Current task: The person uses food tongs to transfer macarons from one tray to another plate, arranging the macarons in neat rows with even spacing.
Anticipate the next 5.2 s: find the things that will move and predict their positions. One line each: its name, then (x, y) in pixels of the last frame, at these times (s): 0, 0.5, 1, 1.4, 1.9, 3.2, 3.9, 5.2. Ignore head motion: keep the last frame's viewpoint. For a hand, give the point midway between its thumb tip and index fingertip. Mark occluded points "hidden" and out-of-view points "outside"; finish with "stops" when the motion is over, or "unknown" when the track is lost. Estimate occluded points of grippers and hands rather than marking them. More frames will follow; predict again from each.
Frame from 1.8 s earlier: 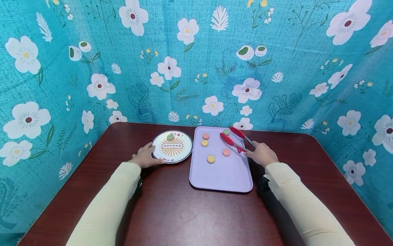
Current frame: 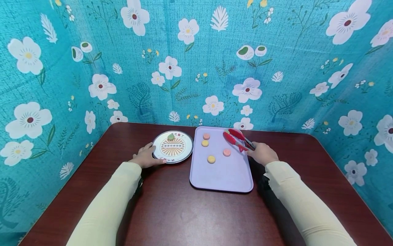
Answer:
red-tipped metal tongs: (243, 142) (243, 142) (243, 142) (243, 142) (242, 142) (238, 140) (234, 138) (229, 138)
green macaron: (227, 132) (227, 131) (227, 131) (227, 132) (226, 130) (221, 128) (217, 127) (211, 127)
right hand: (254, 149) (254, 149) (254, 149) (255, 150) (255, 148) (251, 146) (248, 145) (242, 145)

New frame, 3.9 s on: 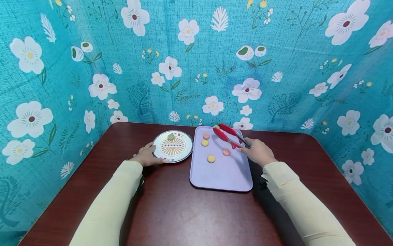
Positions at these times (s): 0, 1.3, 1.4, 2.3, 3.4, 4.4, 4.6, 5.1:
red-tipped metal tongs: (234, 138) (228, 138) (228, 138) (221, 138) (214, 139) (208, 141) (207, 141) (204, 142)
green macaron: (217, 127) (210, 127) (210, 127) (202, 128) (196, 130) (191, 133) (189, 134) (187, 135)
right hand: (247, 145) (241, 145) (240, 145) (232, 145) (226, 145) (220, 147) (219, 147) (216, 147)

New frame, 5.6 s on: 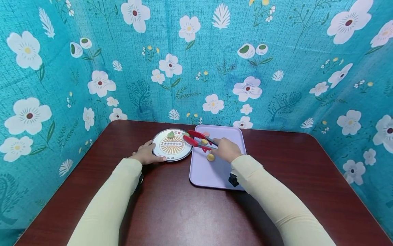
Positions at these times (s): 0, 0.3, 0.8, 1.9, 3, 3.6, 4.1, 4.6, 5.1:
right hand: (215, 146) (214, 146) (212, 145) (208, 143) (207, 143) (208, 143) (211, 143) (214, 143) (217, 143)

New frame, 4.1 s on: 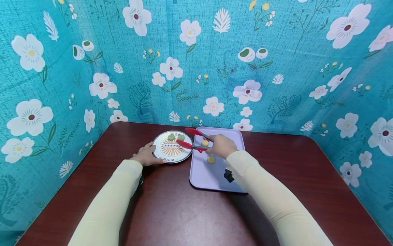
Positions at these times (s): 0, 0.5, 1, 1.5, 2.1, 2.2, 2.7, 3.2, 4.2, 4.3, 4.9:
red-tipped metal tongs: (199, 141) (201, 141) (203, 140) (208, 142) (213, 144) (213, 145) (217, 146) (219, 148) (222, 150) stops
right hand: (211, 145) (214, 145) (217, 145) (222, 148) (227, 150) (227, 151) (231, 152) (234, 153) (236, 155) stops

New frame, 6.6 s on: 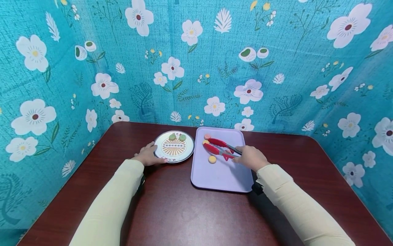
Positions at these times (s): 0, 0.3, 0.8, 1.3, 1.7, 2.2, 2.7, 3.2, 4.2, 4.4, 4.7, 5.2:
red-tipped metal tongs: (225, 150) (225, 150) (225, 149) (224, 148) (223, 148) (219, 148) (215, 147) (211, 149) (202, 149) (201, 149) (199, 149) (196, 149)
yellow macaron: (206, 142) (206, 142) (206, 140) (204, 139) (202, 138) (198, 138) (194, 138) (189, 140) (180, 140) (179, 140) (178, 141) (175, 141)
right hand: (238, 155) (238, 155) (238, 155) (238, 154) (237, 154) (233, 154) (228, 154) (224, 155) (213, 154) (212, 154) (210, 154) (208, 153)

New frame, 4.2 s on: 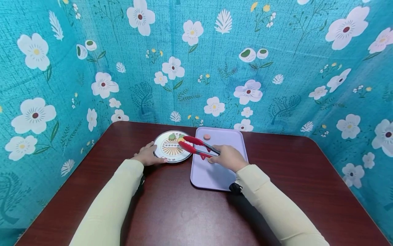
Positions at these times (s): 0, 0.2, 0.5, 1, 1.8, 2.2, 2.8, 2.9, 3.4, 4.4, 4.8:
red-tipped metal tongs: (202, 148) (201, 148) (199, 148) (196, 148) (191, 148) (190, 148) stops
yellow macaron: (181, 139) (179, 139) (178, 140) (175, 141) (172, 141) stops
right hand: (213, 154) (212, 153) (210, 153) (208, 153) (203, 152) (201, 153) (199, 154) stops

